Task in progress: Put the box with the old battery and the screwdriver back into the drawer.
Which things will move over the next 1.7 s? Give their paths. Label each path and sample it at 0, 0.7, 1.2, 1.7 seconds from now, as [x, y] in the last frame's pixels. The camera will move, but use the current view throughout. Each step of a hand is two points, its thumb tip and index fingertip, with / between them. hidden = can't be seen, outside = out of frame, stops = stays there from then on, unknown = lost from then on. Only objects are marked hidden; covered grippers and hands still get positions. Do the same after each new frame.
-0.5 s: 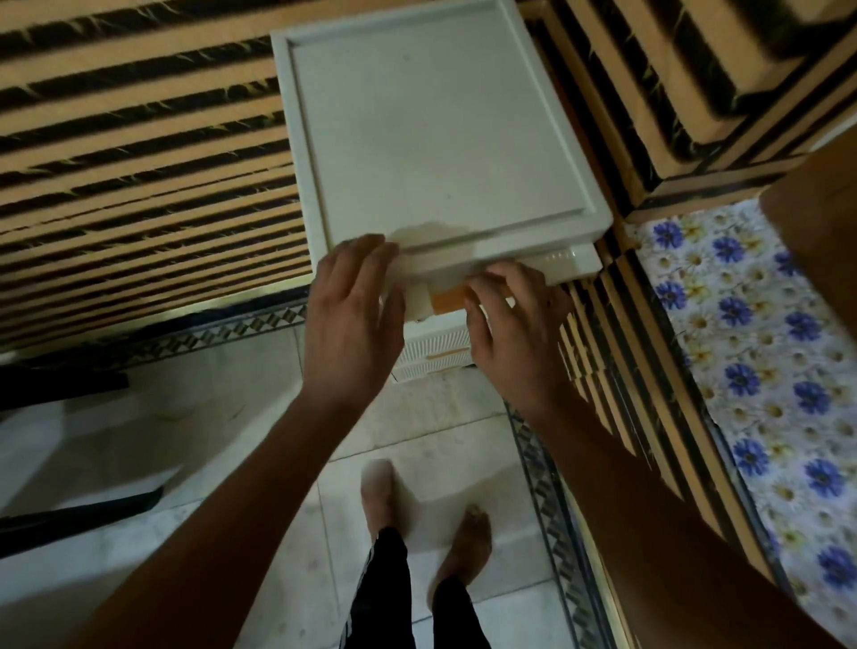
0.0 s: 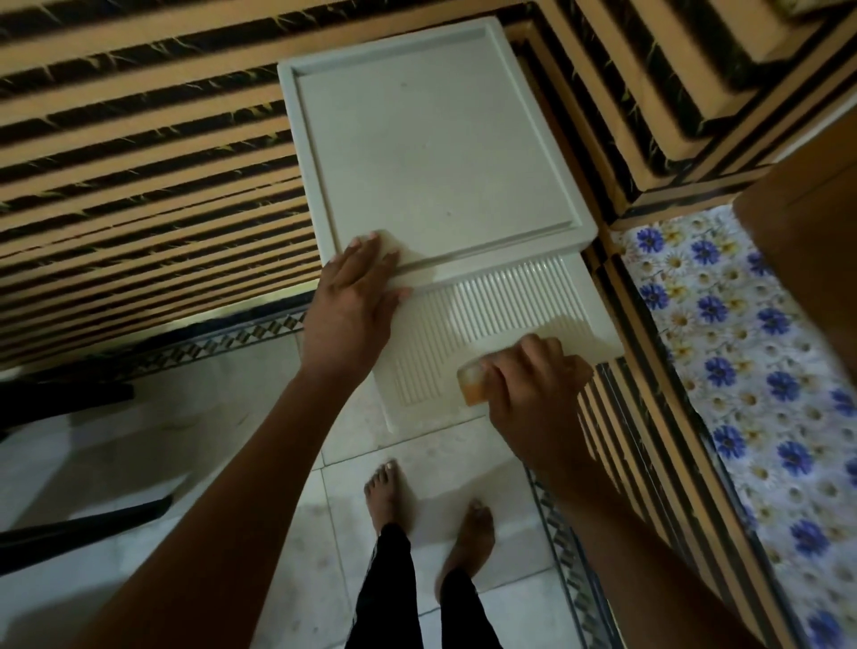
white ribbed plastic drawer flap with orange handle: [490, 335] [470, 314] [466, 308] [477, 308]
left hand: [399, 286]/[390, 247] [390, 305]/[380, 251] [384, 296]/[376, 258] [377, 296]/[378, 252]
right hand: [500, 363]/[503, 371] [457, 388]/[458, 344] [399, 344]/[455, 321] [433, 341]/[474, 325]

